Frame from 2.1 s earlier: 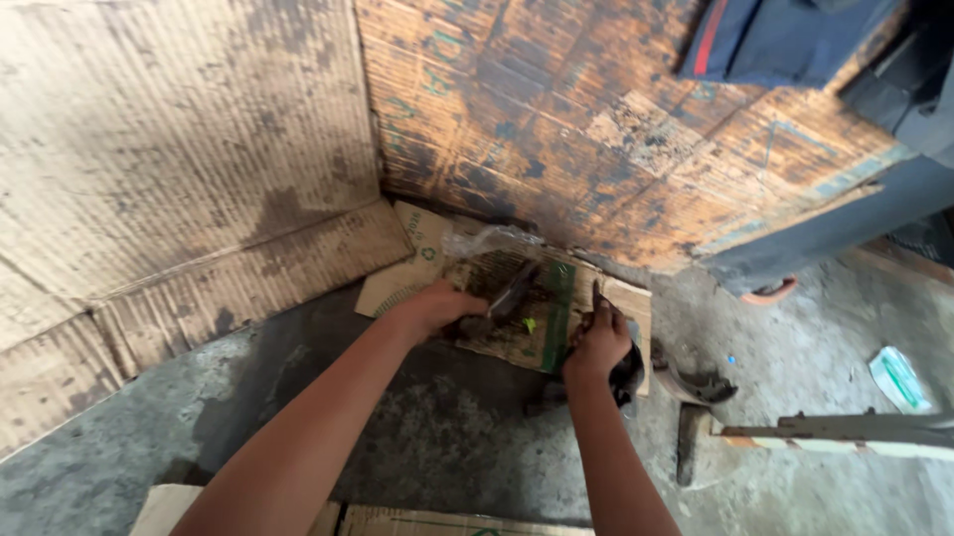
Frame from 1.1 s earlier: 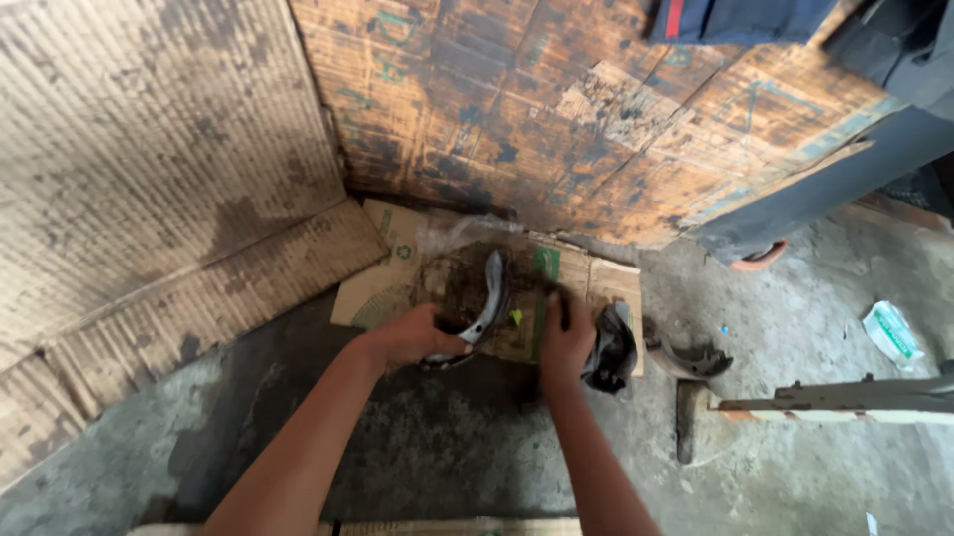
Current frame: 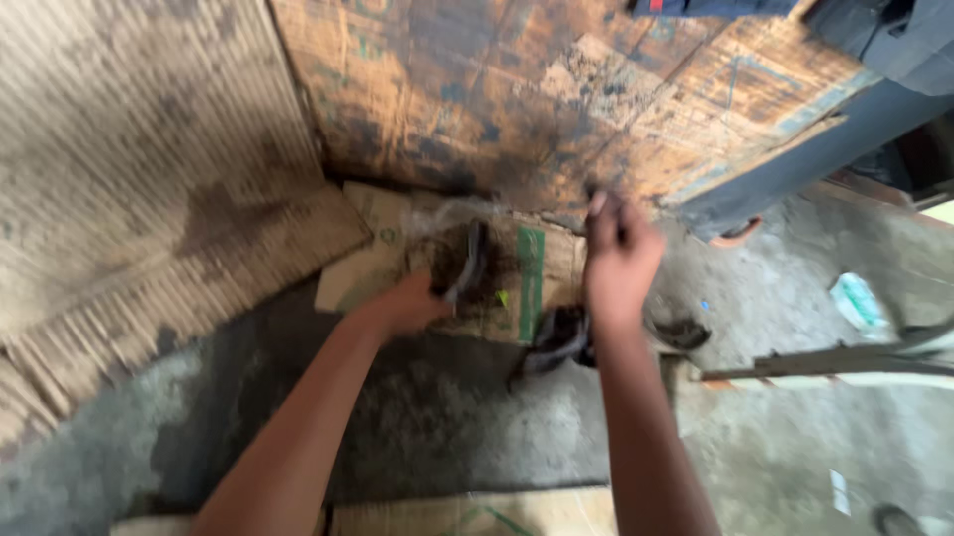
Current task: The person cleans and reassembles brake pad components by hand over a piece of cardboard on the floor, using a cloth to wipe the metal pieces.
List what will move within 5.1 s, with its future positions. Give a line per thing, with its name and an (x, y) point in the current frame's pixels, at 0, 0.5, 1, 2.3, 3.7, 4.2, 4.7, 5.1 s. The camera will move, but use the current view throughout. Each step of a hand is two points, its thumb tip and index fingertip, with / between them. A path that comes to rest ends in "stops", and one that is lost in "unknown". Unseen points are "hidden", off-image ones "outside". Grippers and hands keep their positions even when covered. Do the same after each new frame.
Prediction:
curved metal brake shoe: (473, 268) (501, 306) (508, 252) (413, 322) (402, 251) (393, 244) (390, 244) (385, 236)
small dark sandpaper strip: (608, 217) hidden hidden hidden (604, 341) (632, 365) (667, 355) (704, 343)
small cardboard sheet with green stripe: (477, 272) (477, 272) (477, 272) (477, 272) (477, 272) (477, 272) (477, 272) (474, 311)
dark cloth rag: (559, 339) (559, 339) (559, 339) (559, 339) (657, 449) (613, 473) (644, 482) (644, 482)
left hand: (454, 305)/(427, 276) (507, 362)/(484, 351) (480, 289)/(472, 269) (385, 363)/(382, 350) (380, 294)/(362, 241) (372, 285)/(345, 239) (366, 281)/(343, 249) (377, 276)/(348, 240)

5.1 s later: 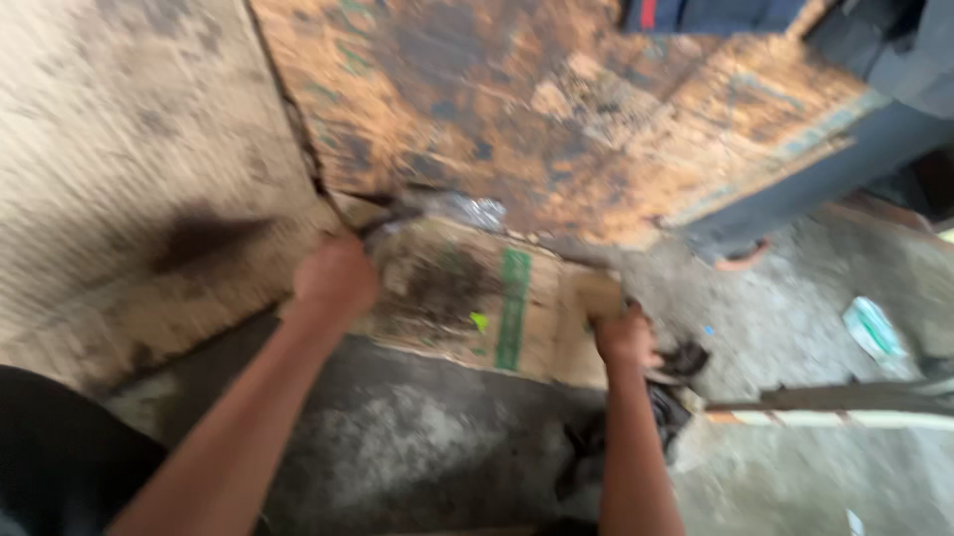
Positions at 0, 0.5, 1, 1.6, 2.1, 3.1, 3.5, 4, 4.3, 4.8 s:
curved metal brake shoe: (382, 226) (387, 195) (378, 184) (374, 183) (374, 179) (379, 179) (362, 151) (351, 119) (326, 101) (468, 303)
small dark sandpaper strip: (706, 328) (770, 302) (819, 317) (895, 341) (903, 357) (920, 390) (859, 409) (723, 334) (665, 302) hidden
small cardboard sheet with green stripe: (470, 298) (547, 294) (629, 302) (640, 280) (645, 282) (670, 295) (670, 315) (673, 291) (499, 263) (462, 311)
left hand: (375, 266)/(346, 231) (363, 247)/(351, 218) (362, 230)/(341, 223) (360, 230)/(339, 220) (354, 229)/(332, 214) (362, 222)/(345, 215) (348, 215)/(332, 188) (343, 187)/(318, 150) (313, 170)/(298, 135) (426, 330)/(427, 301)
right hand: (594, 317)/(632, 306) (740, 286)/(751, 292) (893, 349)/(871, 359) (869, 365)/(901, 361) (869, 398)/(879, 390) (873, 372)/(892, 350) (896, 377)/(907, 358) (795, 317)/(795, 291) (659, 295)/(657, 280) (583, 331)/(599, 314)

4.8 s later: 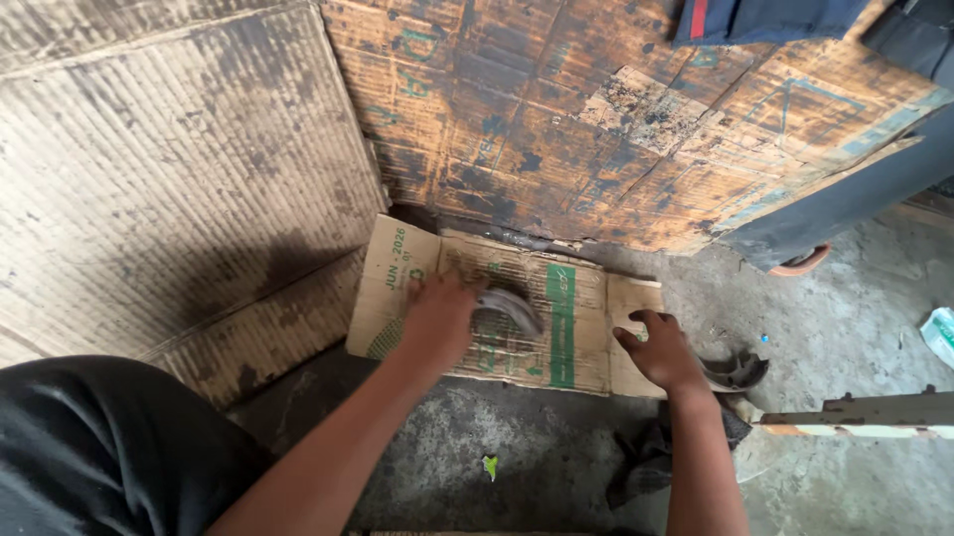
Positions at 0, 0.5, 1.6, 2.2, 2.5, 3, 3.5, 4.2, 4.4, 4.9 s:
curved metal brake shoe: (504, 302) (500, 305) (501, 315) (480, 306) (473, 311) (472, 311) (476, 316) (469, 318) (480, 318) (479, 321)
small dark sandpaper strip: hidden hidden hidden (551, 333) (511, 333) (514, 330) (492, 336) (496, 328) (482, 334) (500, 345)
left hand: (464, 329)/(464, 301) (452, 333)/(441, 300) (469, 345)/(442, 309) (430, 356)/(452, 291) (443, 364)/(458, 291) (449, 363)/(467, 292) (445, 363)/(467, 300) (445, 364)/(463, 301) (443, 370)/(465, 304) (446, 373)/(461, 304)
right hand: (618, 330)/(634, 313) (626, 345)/(644, 324) (619, 401)/(626, 389) (550, 330)/(554, 308) (502, 324)/(511, 314) (497, 322)/(507, 323) (490, 330)/(498, 324) (494, 322)/(501, 317) (488, 328)/(496, 322) (502, 336)/(539, 283)

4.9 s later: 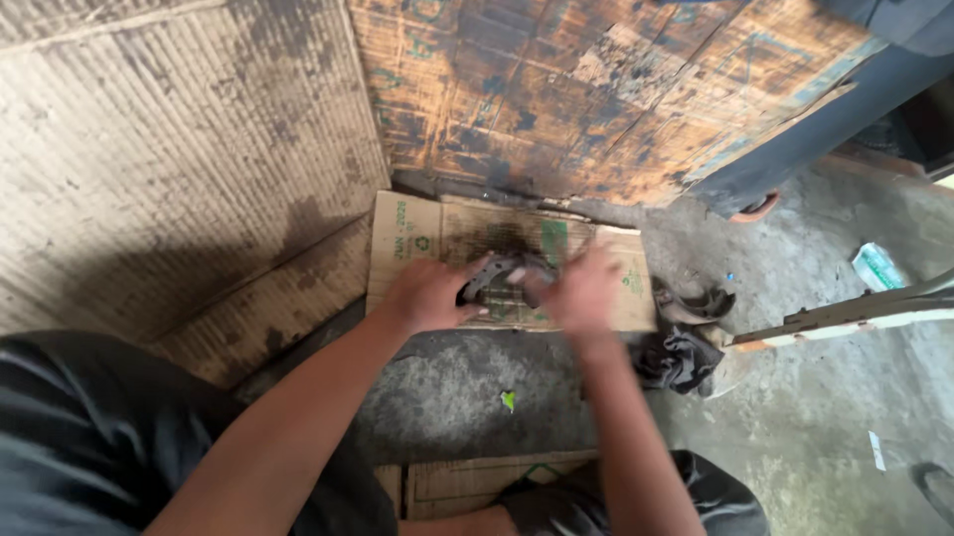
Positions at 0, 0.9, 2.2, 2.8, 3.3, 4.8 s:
right hand: (523, 280)/(555, 228) (817, 402)/(902, 420) (665, 513)/(695, 510) (716, 414)/(726, 403) (641, 272)/(658, 258) (533, 291)/(529, 255)

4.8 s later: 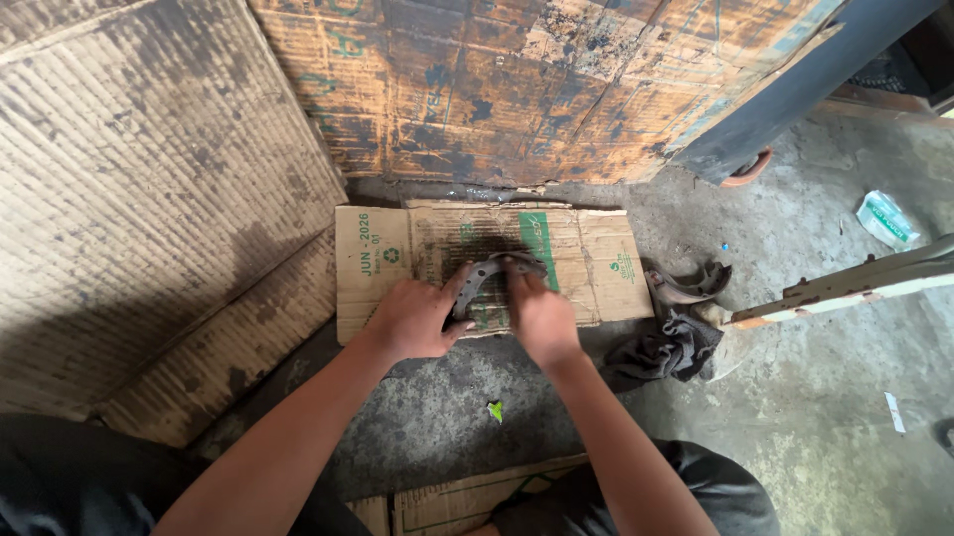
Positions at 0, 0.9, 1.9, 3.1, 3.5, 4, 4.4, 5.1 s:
small dark sandpaper strip: (516, 270) (500, 283) (522, 269) (477, 293) (491, 278) (490, 273) (498, 274) (512, 274)
left hand: (463, 330)/(464, 259) (466, 330)/(467, 258) (472, 328)/(476, 260) (467, 324)/(474, 258) (467, 320)/(471, 258) (466, 316)/(466, 261) (469, 308)/(471, 242) (474, 315)/(473, 253)
right hand: (520, 293)/(513, 257) (502, 293)/(496, 271) (516, 284)/(518, 267) (485, 303)/(484, 289) (489, 283)/(488, 269) (492, 278)/(493, 257) (495, 284)/(495, 264) (505, 272)/(510, 258)

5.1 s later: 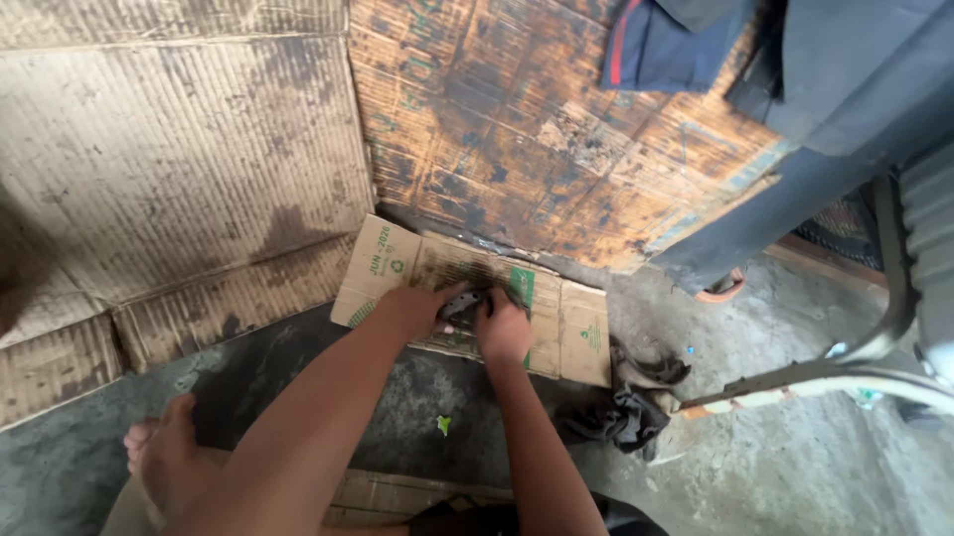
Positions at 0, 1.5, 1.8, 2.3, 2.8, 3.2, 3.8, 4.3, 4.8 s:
small dark sandpaper strip: (490, 301) (481, 299) (505, 294) (503, 291) (493, 296) (487, 297) (488, 297) (470, 299) (481, 295)
left hand: (450, 329)/(466, 280) (453, 322)/(462, 276) (451, 321)/(460, 276) (448, 319)/(459, 276) (447, 322)/(444, 285) (450, 323)/(449, 287) (452, 319)/(446, 286) (449, 320)/(455, 273) (451, 321)/(454, 268)
right hand: (486, 301)/(494, 293) (481, 297)/(485, 293) (494, 291)/(499, 291) (494, 291)/(497, 289) (490, 291)/(495, 294) (488, 295)/(494, 291) (484, 297)/(492, 299) (469, 304)/(474, 296) (475, 304)/(487, 295)

